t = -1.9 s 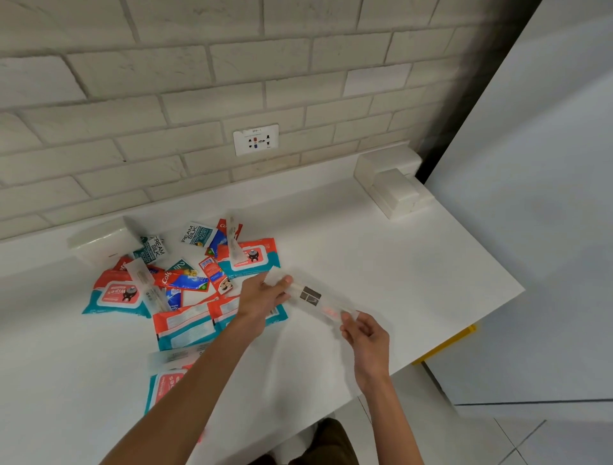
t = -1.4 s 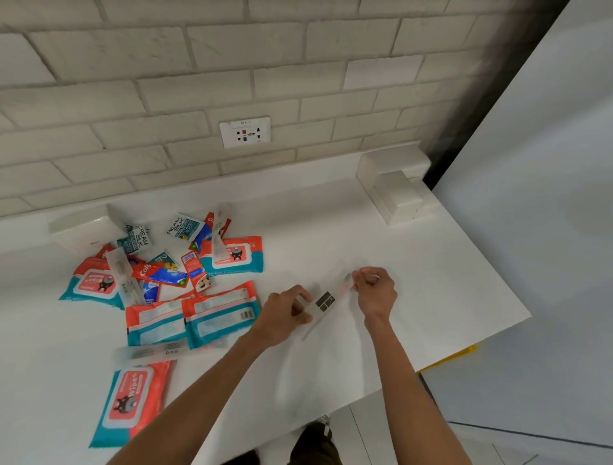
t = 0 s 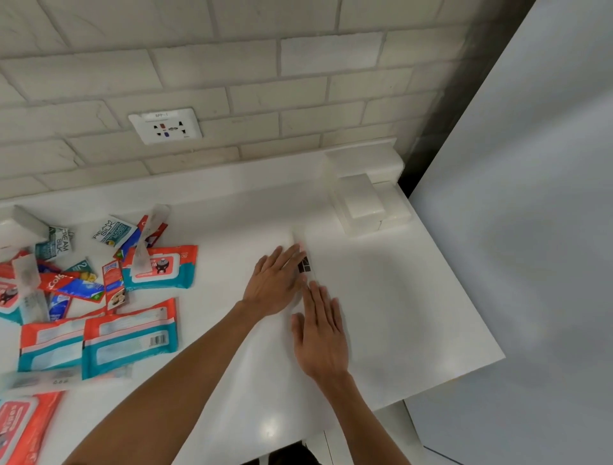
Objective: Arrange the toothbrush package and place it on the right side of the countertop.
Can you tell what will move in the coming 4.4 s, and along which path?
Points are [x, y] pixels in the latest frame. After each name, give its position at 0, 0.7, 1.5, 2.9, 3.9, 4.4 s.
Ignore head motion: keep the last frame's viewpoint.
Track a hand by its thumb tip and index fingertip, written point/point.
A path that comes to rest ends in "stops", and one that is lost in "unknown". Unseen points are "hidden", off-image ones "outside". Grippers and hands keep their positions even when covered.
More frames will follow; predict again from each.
clear toothbrush package with black label: [304, 266] [313, 219] [312, 210] stops
clear toothbrush package with black label: [148, 240] [148, 240] [148, 240] [148, 240] [123, 250] [139, 296]
left hand: [303, 275]/[301, 250] [319, 232]/[311, 207] [317, 221]/[308, 196] [118, 284]/[121, 274] [99, 258]/[93, 257] [50, 293]/[66, 289]
right hand: [299, 315]/[314, 289] [311, 264]/[323, 243] [306, 253]/[322, 230] [176, 332]/[195, 305] [164, 338]/[187, 311] [146, 325]/[176, 307]

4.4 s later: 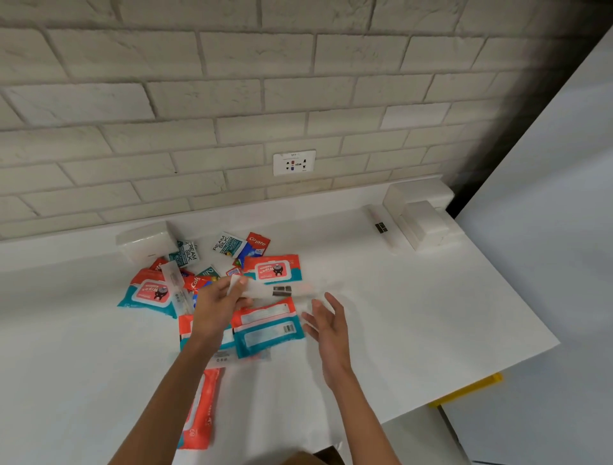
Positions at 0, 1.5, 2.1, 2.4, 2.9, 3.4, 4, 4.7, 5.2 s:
clear toothbrush package with black label: [280, 290] [299, 331] [358, 303] [374, 292] [378, 280] [370, 248] [368, 231] stops
left hand: [245, 279]/[245, 279] [292, 317]/[291, 326] [366, 329]/[357, 312] [380, 318]/[377, 290] [390, 306]/[383, 286] [382, 268]/[374, 252] [379, 249]/[372, 236] [382, 248]/[374, 233] [370, 265]/[362, 253]
right hand: [314, 304]/[325, 294] [312, 362]/[316, 358] [371, 334]/[371, 329] [390, 322]/[387, 313] [406, 301]/[406, 287] [404, 291]/[415, 273] stops

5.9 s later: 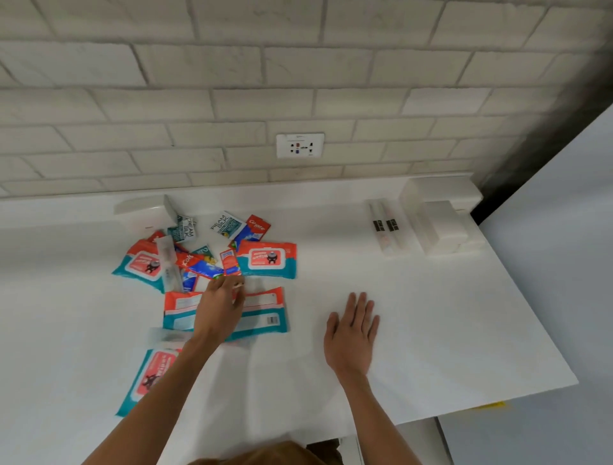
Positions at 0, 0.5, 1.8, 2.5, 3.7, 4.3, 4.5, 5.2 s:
clear toothbrush package with black label: [170, 266] [167, 263] [245, 289] [251, 307] [314, 309] [356, 299] [368, 296] [374, 272]
left hand: [243, 289]/[244, 277] [170, 279]/[152, 275] [227, 292]/[234, 284] [242, 265]/[244, 266] [291, 340]/[291, 328] [359, 328]/[349, 329] [363, 315]/[359, 303] [386, 299]/[371, 269]
right hand: [337, 317]/[358, 299] [319, 319]/[342, 302] [265, 280]/[256, 281] [250, 332]/[258, 316] [335, 272]/[332, 275] [357, 322]/[357, 326] [372, 315]/[372, 311] [389, 323]/[390, 303]

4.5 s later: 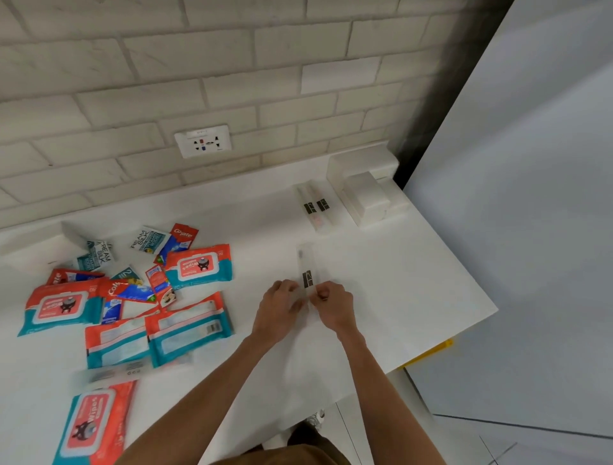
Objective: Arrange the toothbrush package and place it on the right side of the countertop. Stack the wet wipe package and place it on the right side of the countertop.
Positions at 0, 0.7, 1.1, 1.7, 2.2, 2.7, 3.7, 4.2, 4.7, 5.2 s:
clear toothbrush package with black label: [307, 279] [309, 255] [303, 234] [299, 213] stops
orange and teal wet wipe pack: [189, 329] [189, 329] [189, 329] [189, 329] [189, 329] [189, 329] [189, 329] [183, 331] [192, 334] [223, 328]
left hand: [304, 299]/[299, 288] [324, 278]/[307, 252] [317, 253]/[303, 230] [311, 232]/[298, 211] [310, 230]/[297, 209] [309, 226]/[296, 208] [181, 312]/[184, 298] [184, 337]/[179, 305] [195, 340]/[194, 303] [215, 305]/[216, 313]
right hand: [314, 296]/[313, 293] [331, 300]/[330, 281] [332, 284]/[341, 262] [330, 282]/[341, 259] [330, 282]/[341, 259] [330, 283]/[341, 259] [263, 306]/[273, 289] [201, 325]/[221, 306] [204, 331]/[220, 312] [232, 340]/[226, 325]

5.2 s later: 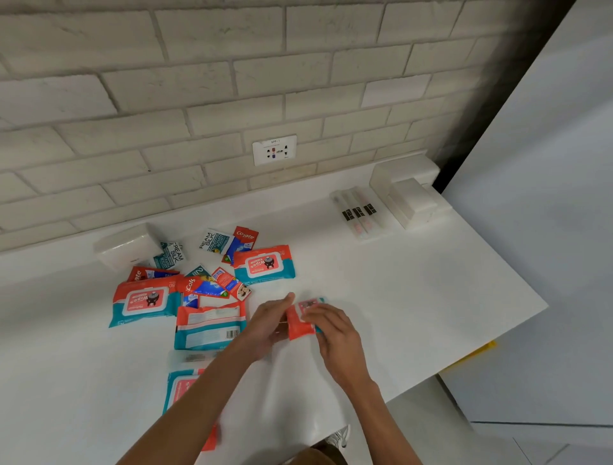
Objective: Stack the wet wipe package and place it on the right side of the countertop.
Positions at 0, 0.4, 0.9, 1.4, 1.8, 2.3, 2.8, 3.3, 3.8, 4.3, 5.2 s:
orange and teal wet wipe pack: [305, 317] [310, 322] [313, 319] [324, 288] [325, 255] [309, 230] [299, 223] stops
orange and teal wet wipe pack: [264, 265] [264, 265] [264, 265] [264, 265] [264, 265] [264, 265] [264, 265] [264, 265] [264, 265] [266, 263] [282, 300]
left hand: [294, 297]/[290, 305] [311, 309]/[302, 291] [308, 338]/[308, 311] [330, 310]/[320, 289] [323, 278]/[318, 250] [310, 251]/[302, 225] [301, 235]/[291, 218] [304, 227]/[291, 217] [299, 230]/[294, 216] [239, 255]/[237, 256] [263, 303]/[262, 300]
right hand: [312, 329]/[307, 314] [309, 355]/[308, 332] [306, 354]/[317, 333] [321, 324]/[334, 304] [326, 292]/[335, 268] [315, 261]/[320, 238] [305, 251]/[311, 229] [303, 249]/[310, 227] [303, 248]/[310, 226] [291, 261]/[296, 256] [318, 289]/[312, 285]

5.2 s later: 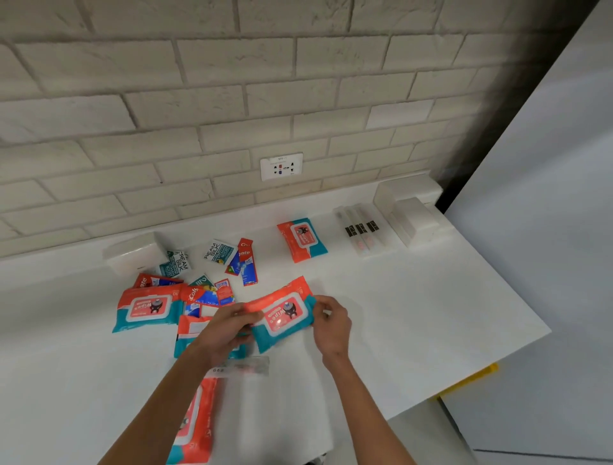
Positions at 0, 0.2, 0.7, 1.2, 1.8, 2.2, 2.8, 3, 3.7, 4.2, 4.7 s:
orange and teal wet wipe pack: [282, 314] [291, 321] [291, 292] [308, 264] [305, 236] [302, 234] stops
left hand: [263, 316]/[262, 312] [276, 334]/[274, 323] [293, 308]/[288, 295] [308, 279]/[302, 271] [299, 242]/[295, 244] [294, 237]/[292, 240] [298, 237]/[290, 227] [299, 242]/[292, 230] [294, 241]/[285, 227] [208, 270]/[206, 263] [113, 269]/[103, 269]
right hand: [317, 304]/[312, 299] [319, 292]/[315, 288] [308, 287]/[314, 289] [319, 267]/[326, 268] [319, 240]/[322, 238] [315, 236]/[316, 235] [315, 232]/[313, 229] [310, 234]/[314, 223] [299, 246]/[311, 225] [253, 264]/[256, 253] [161, 259]/[171, 254]

